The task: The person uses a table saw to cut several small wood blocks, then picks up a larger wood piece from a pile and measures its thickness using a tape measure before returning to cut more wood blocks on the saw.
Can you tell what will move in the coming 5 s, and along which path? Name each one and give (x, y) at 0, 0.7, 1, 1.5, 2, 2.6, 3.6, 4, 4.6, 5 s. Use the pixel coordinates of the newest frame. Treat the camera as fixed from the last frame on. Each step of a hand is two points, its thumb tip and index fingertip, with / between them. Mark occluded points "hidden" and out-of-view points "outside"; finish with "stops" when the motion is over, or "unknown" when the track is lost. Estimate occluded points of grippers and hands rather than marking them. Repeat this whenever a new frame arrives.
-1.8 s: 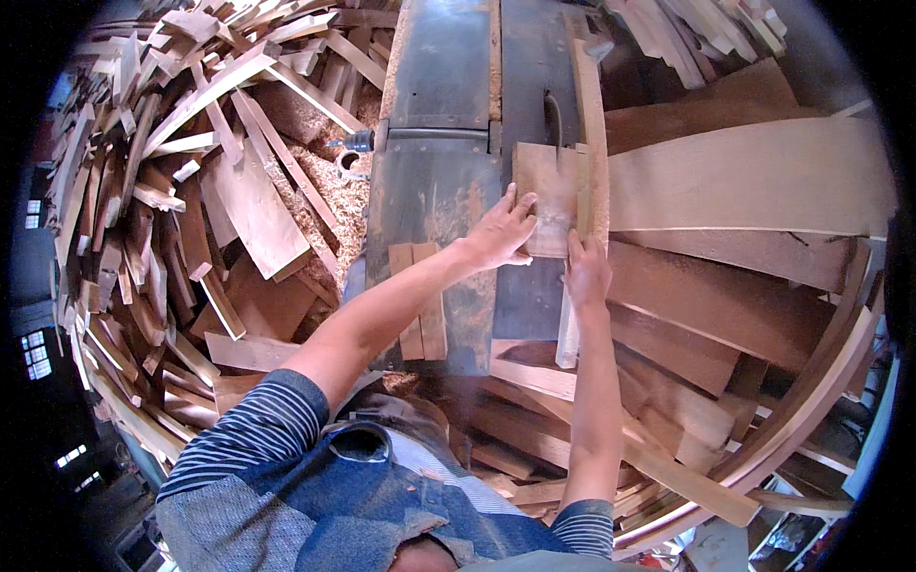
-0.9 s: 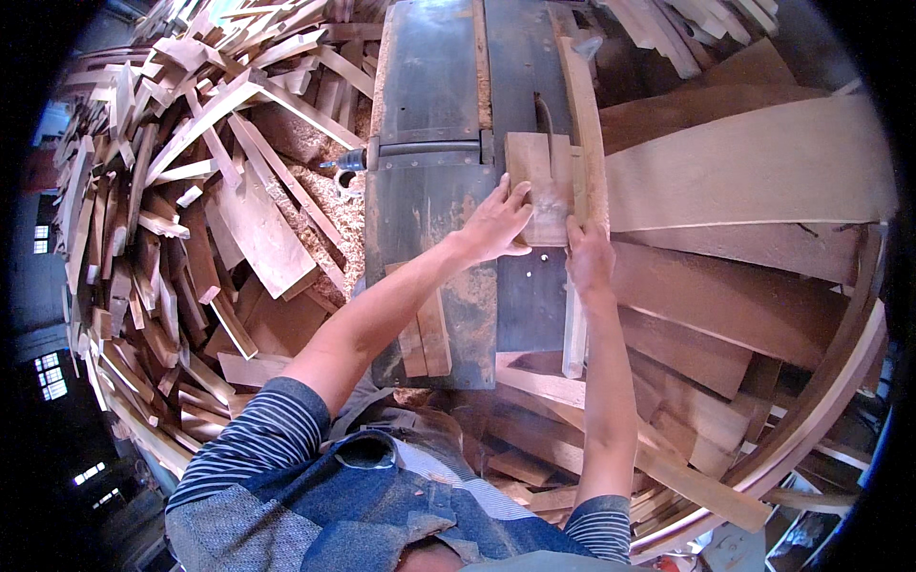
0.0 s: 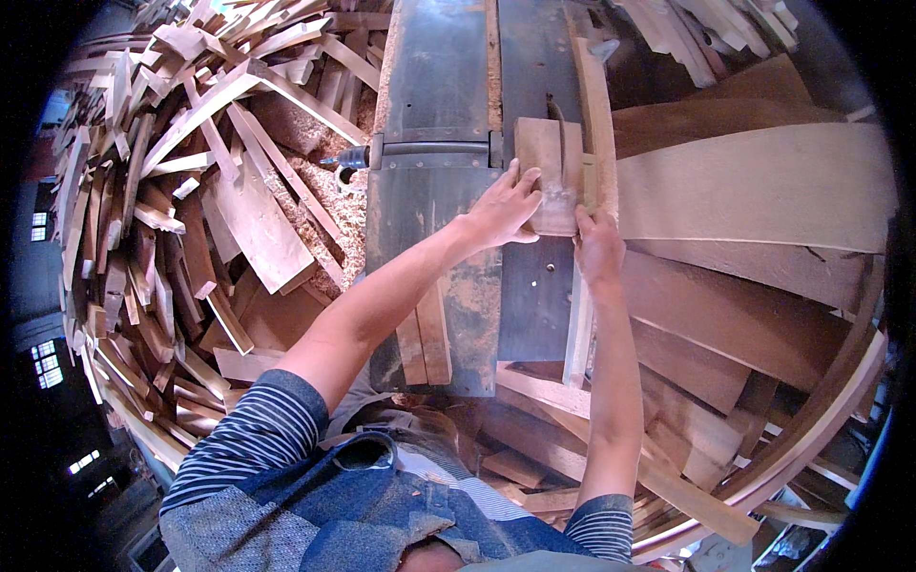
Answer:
small wood block: (548, 174) (548, 162) (548, 156) (550, 147) (535, 92) (523, 56) (523, 292) (542, 300) (561, 291) (561, 253)
narrow cut wood block: hidden hidden hidden hidden (561, 85) (575, 53) (445, 335) stops
left hand: (532, 237)/(531, 198) (535, 222)/(533, 183) (535, 217)/(534, 178) (535, 206)/(536, 166) (521, 146)/(522, 120) (520, 94)/(504, 76) (517, 331)/(510, 313) (528, 309)/(528, 296) (548, 299)/(541, 296) (546, 260)/(547, 254)
right hand: (582, 233)/(578, 207) (583, 220)/(581, 196) (583, 215)/(581, 190) (587, 204)/(583, 180) (588, 156)/(584, 129) (597, 74)/(614, 81) (511, 362)/(516, 349) (546, 369)/(557, 350) (577, 343)/(575, 316) (580, 307)/(578, 280)

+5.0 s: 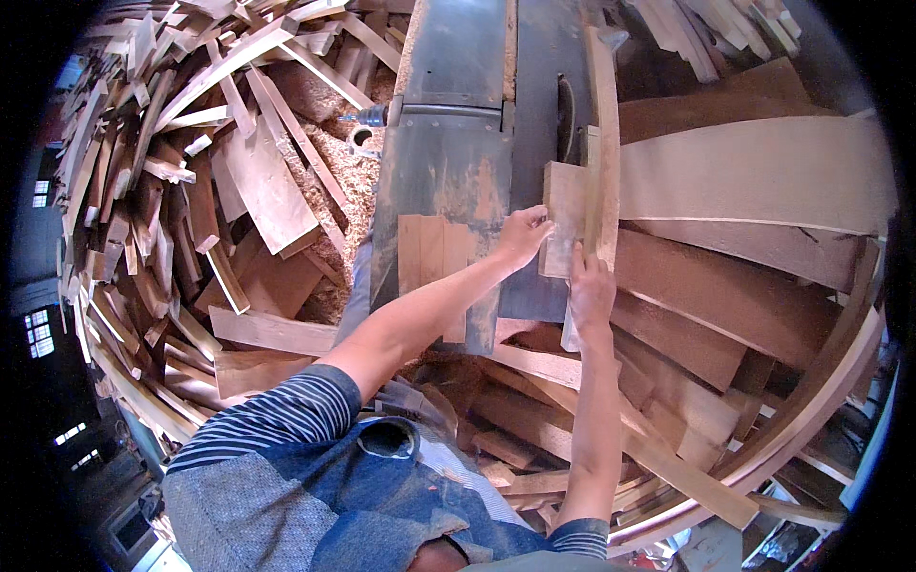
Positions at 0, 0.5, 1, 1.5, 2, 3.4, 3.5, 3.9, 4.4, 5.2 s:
small wood block: (564, 219) (564, 205) (566, 191) (573, 184) (575, 175) (574, 151) (575, 149) (576, 143) (577, 135) (582, 123)
thin wood offcut: hidden hidden hidden (555, 182) (556, 175) (554, 148) (555, 146) (557, 141) (556, 133) (557, 119)
left hand: (549, 225)/(550, 221) (551, 213)/(546, 212) (377, 214)/(369, 206) (406, 221)/(381, 212) (408, 221)/(382, 209) (409, 224)/(382, 215) (409, 223)/(381, 214) (409, 225)/(382, 215) (408, 227)/(384, 219) (408, 230)/(383, 224)
right hand: (580, 272)/(580, 245) (580, 258)/(580, 232) (583, 242)/(581, 217) (585, 235)/(583, 206) (586, 227)/(585, 195) (590, 201)/(587, 172) (590, 198)/(588, 169) (591, 192)/(588, 163) (590, 186)/(588, 157) (586, 176)/(588, 142)

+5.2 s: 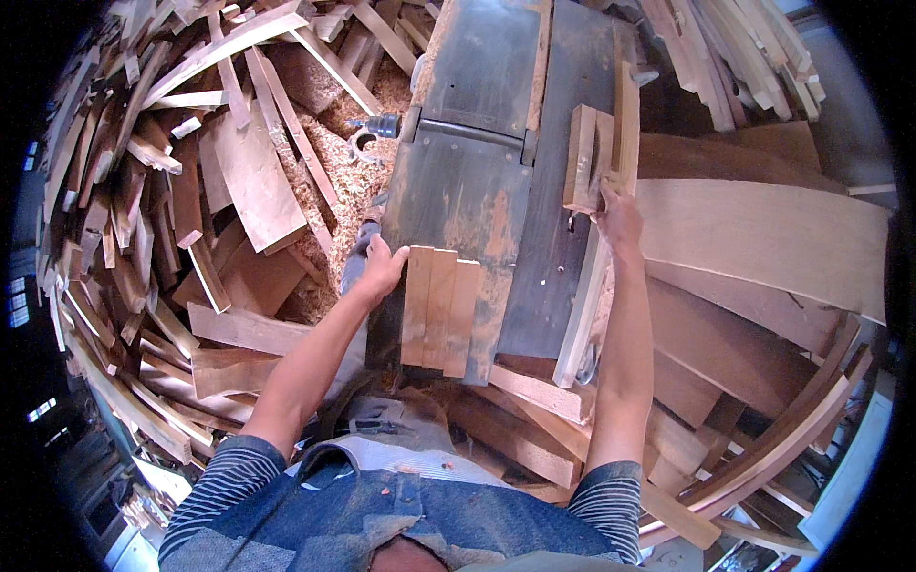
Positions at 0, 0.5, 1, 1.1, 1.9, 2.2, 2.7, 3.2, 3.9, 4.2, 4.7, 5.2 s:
small wood block: (598, 159) (603, 92) (618, 80) (630, 79) (527, 268) (549, 195) (414, 305) (479, 363) (482, 296) (460, 300) stops
thin wood offcut: (580, 157) (580, 145) (580, 145) (580, 145) (580, 145) (594, 131) hidden hidden hidden hidden hidden hidden
left hand: (408, 249)/(380, 238) (409, 262)/(379, 248) (412, 275)/(383, 259) (413, 273)/(382, 256) (437, 150)/(431, 135) (286, 224)/(282, 212) (357, 256)/(357, 239) (361, 387)/(351, 355) (427, 319)/(410, 285) (409, 312)/(388, 281) (412, 310)/(389, 283) (446, 311)/(422, 266)
right hand: (594, 213)/(601, 179) (610, 148)/(611, 115) (620, 98)/(638, 105) (641, 96)/(655, 103) (527, 296)/(518, 290) (555, 199)/(545, 199) (435, 335)/(443, 312) (481, 376)/(494, 363) (462, 326)/(509, 307) (426, 325)/(483, 306) (424, 326)/(479, 304) (437, 340)/(486, 321)

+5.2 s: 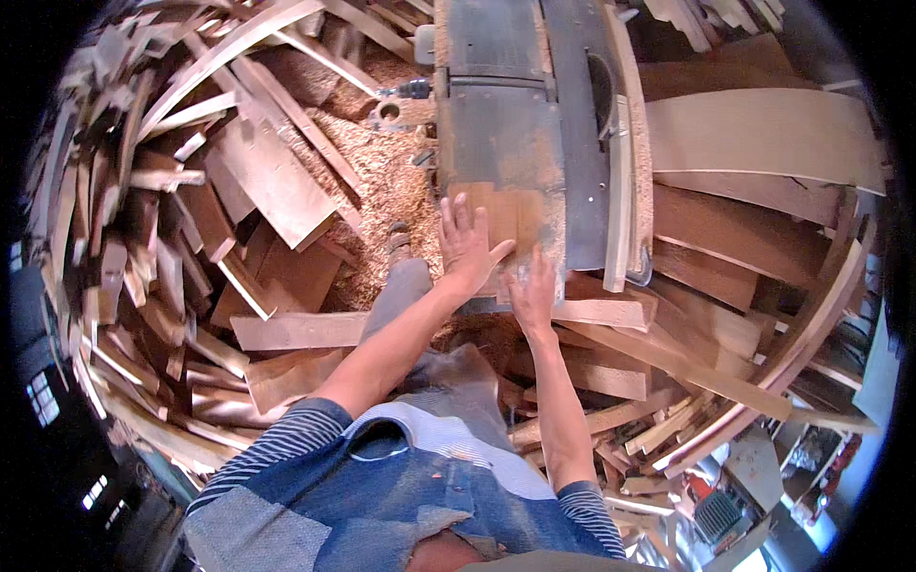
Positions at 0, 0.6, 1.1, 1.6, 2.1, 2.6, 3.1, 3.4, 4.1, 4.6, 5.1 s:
large thick wood slab: hidden hidden hidden hidden (44, 190) (44, 190) (44, 190) (44, 190) (44, 190) (44, 190) (60, 165)
left hand: (511, 244)/(479, 208) (505, 235)/(468, 194) (487, 255)/(454, 218) (510, 259)/(479, 221) (384, 289)/(340, 267) (365, 434)/(357, 433) (343, 376)/(324, 370) (267, 351)/(247, 347) (75, 283)/(68, 291) (76, 286)/(69, 290) (77, 294)/(67, 299)
right hand: (507, 274)/(548, 246) (530, 251)/(550, 242) (511, 269)/(536, 246) (623, 282)/(633, 275) (634, 297)/(638, 305) (493, 373)/(496, 364) (504, 378)/(511, 368) (464, 369)/(469, 357) (279, 180)/(287, 163) (99, 125)/(112, 117) (82, 90)/(97, 89)

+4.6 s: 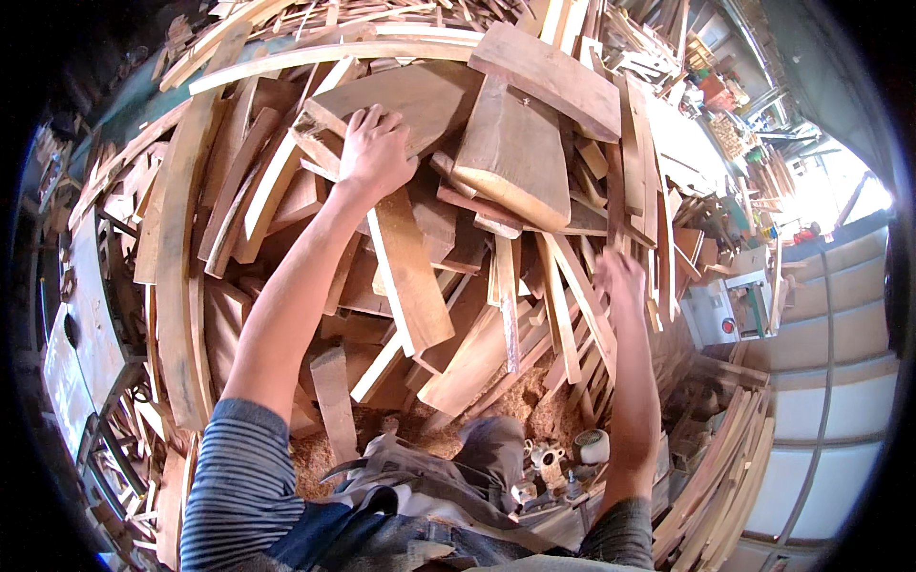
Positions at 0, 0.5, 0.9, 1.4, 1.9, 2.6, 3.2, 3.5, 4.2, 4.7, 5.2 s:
large thick wood slab: (548, 79) (543, 77) (564, 98) (684, 353) (526, 463) (480, 552) outside outside (383, 515) (369, 521) (376, 531)
left hand: (410, 158)/(402, 132) (397, 163)/(392, 132) (397, 164)/(391, 133) (515, 247)/(499, 217) (494, 380)/(538, 403) (480, 509)/(497, 519) outside/(484, 558) outside/(481, 555) (399, 525)/(417, 535) (415, 518)/(428, 533) (421, 528)/(432, 542)
right hand: (607, 251)/(603, 257) (618, 121)/(602, 130) (610, 156)/(606, 158) (611, 407)/(642, 390) (462, 529)/(502, 526) outside outside outside outside outside outside

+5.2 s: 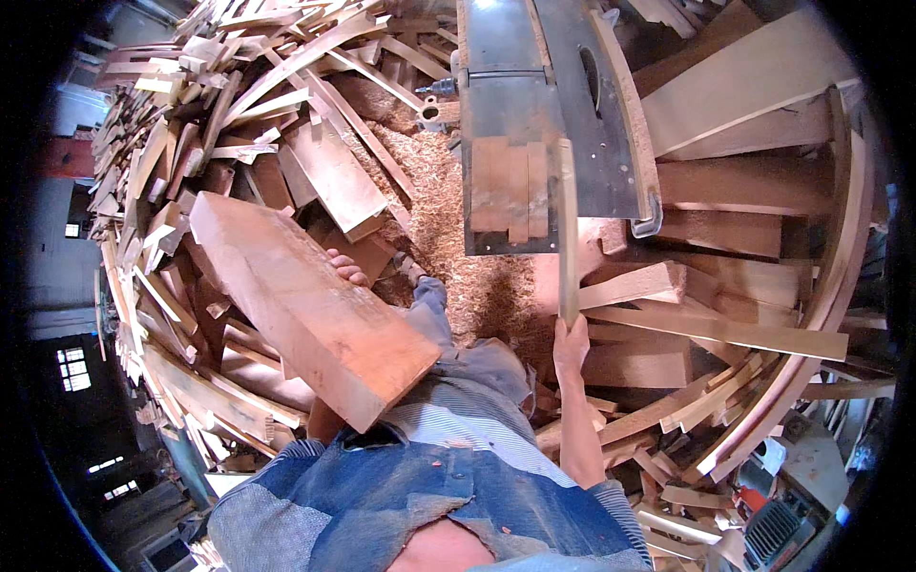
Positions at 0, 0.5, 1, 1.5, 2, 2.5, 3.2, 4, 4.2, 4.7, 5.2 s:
large thick wood slab: (311, 307) (361, 258) (416, 221) (426, 222) (435, 222) (464, 262) (464, 257) (448, 263) (448, 263) (445, 258) (445, 254)
long pale wood strip: (567, 233) (549, 222) stops
yellow tape measure: hidden hidden hidden hidden (617, 428) (543, 345) (456, 331) (575, 350) (572, 349) (572, 336) (572, 324)
left hand: (317, 260)/(324, 253) (350, 249)/(364, 239) (344, 224)/(398, 203) (389, 198)/(436, 190) (394, 191)/(455, 187) (413, 221)/(460, 225) (421, 223)/(464, 232) (417, 223)/(464, 231) (418, 224)/(464, 232) (416, 225)/(462, 235) (416, 228)/(457, 236)
right hand: (560, 319)/(573, 313) (537, 403)/(542, 409) (723, 356)/(728, 357) (651, 394)/(662, 388) (610, 436)/(643, 409) (538, 377)/(565, 298) (451, 352)/(455, 310) (587, 361)/(557, 330) (580, 359)/(554, 334) (563, 350)/(554, 329) (568, 353)/(562, 335)

